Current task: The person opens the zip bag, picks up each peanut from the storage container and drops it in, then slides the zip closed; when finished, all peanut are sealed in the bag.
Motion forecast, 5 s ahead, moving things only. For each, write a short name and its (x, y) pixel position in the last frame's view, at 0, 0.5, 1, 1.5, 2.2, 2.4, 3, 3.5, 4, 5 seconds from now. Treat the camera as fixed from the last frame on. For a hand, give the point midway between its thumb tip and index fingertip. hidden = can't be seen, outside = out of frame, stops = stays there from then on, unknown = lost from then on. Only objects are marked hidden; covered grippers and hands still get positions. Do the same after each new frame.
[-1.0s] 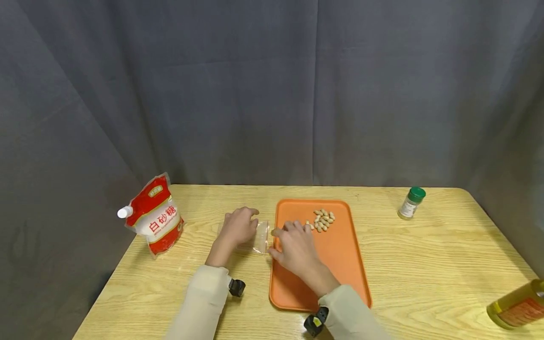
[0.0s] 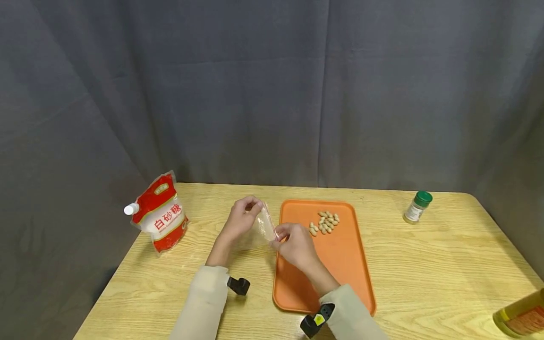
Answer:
clear zip bag: (262, 229) (265, 226) (269, 224) (270, 224) (267, 222) (268, 224) (274, 225) (271, 228) (270, 228) (267, 229)
peanut in shell: (313, 232) (313, 232) (313, 232) (313, 232) (313, 232) (313, 232) (313, 232) (313, 232) (311, 232) (282, 207)
left hand: (264, 204) (265, 200) (276, 211) (275, 215) (256, 216) (256, 219) (283, 216) (279, 215) stops
right hand: (273, 234) (279, 224) (278, 221) (276, 214) (287, 217) (287, 219) (289, 219) (303, 211) (312, 229) (282, 205)

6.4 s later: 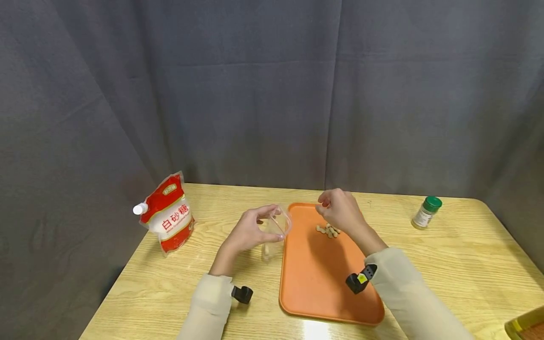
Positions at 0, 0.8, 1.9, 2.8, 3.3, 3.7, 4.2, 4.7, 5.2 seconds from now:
peanut in shell: (320, 230) (319, 228) (287, 210) (278, 211) hidden hidden hidden hidden hidden
peanut in shell: (329, 234) (329, 234) (329, 234) (329, 234) (329, 234) (329, 234) (325, 238) (323, 236) (315, 216)
right hand: (315, 204) (317, 225) (286, 207) (279, 211) (289, 210) (317, 218) (323, 233) (321, 234) (313, 215)

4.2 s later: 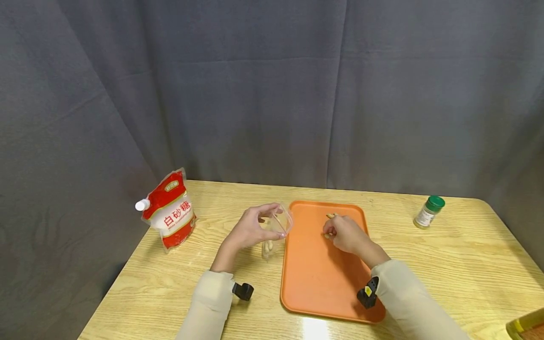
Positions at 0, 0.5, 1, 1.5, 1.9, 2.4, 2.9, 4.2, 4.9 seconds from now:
peanut in shell: (327, 236) (325, 235) (317, 214) (294, 207) (282, 209) (280, 211) hidden hidden hidden
peanut in shell: hidden hidden hidden hidden hidden hidden hidden (324, 212) (286, 212)
right hand: (325, 231) (322, 232) (315, 213) (295, 207) (283, 209) (283, 211) (307, 211) (323, 212) (288, 210)

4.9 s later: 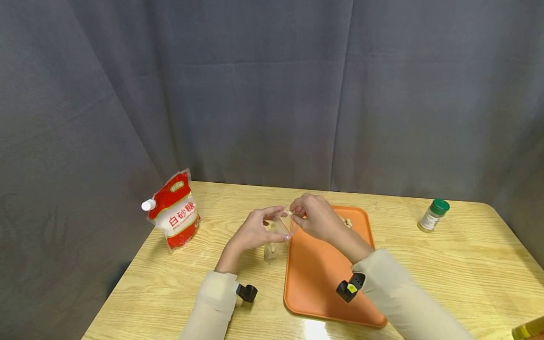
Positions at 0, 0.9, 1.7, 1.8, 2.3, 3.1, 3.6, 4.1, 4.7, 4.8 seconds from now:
peanut in shell: hidden (341, 226) (341, 226) (341, 226) (340, 225) (303, 210) (287, 214) (282, 215) hidden hidden
right hand: (292, 212) (287, 216) (338, 225) (337, 227) (338, 225) (304, 208) (289, 212) (283, 213) (311, 204) (321, 205)

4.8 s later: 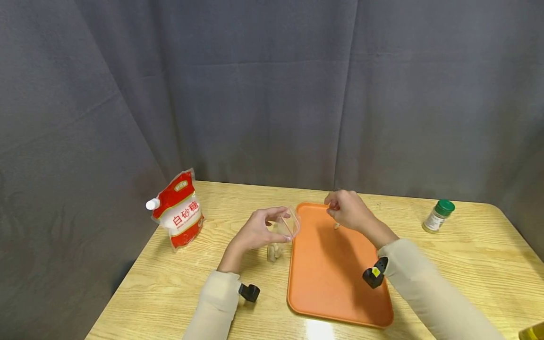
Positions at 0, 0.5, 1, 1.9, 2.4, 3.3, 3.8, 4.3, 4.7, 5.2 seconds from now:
peanut in shell: (350, 224) (350, 223) (348, 224) (306, 213) (288, 215) hidden hidden hidden hidden hidden
peanut in shell: (354, 222) (354, 222) (354, 222) (354, 222) (354, 222) (354, 222) (354, 221) (354, 221) (354, 220) (341, 210)
right hand: (325, 205) (348, 221) (344, 222) (305, 211) (288, 214) (290, 213) (337, 206) (350, 218) (351, 218) (339, 207)

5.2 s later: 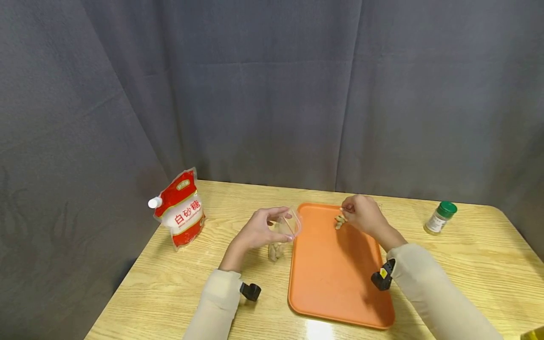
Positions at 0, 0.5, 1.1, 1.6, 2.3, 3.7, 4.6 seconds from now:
peanut in shell: (343, 211) (309, 207) (295, 210) (291, 212) hidden hidden hidden
peanut in shell: (338, 226) hidden hidden hidden hidden (320, 209) (289, 213)
right hand: (340, 208) (308, 206) (295, 210) (293, 209) (328, 215) (319, 208) (285, 211)

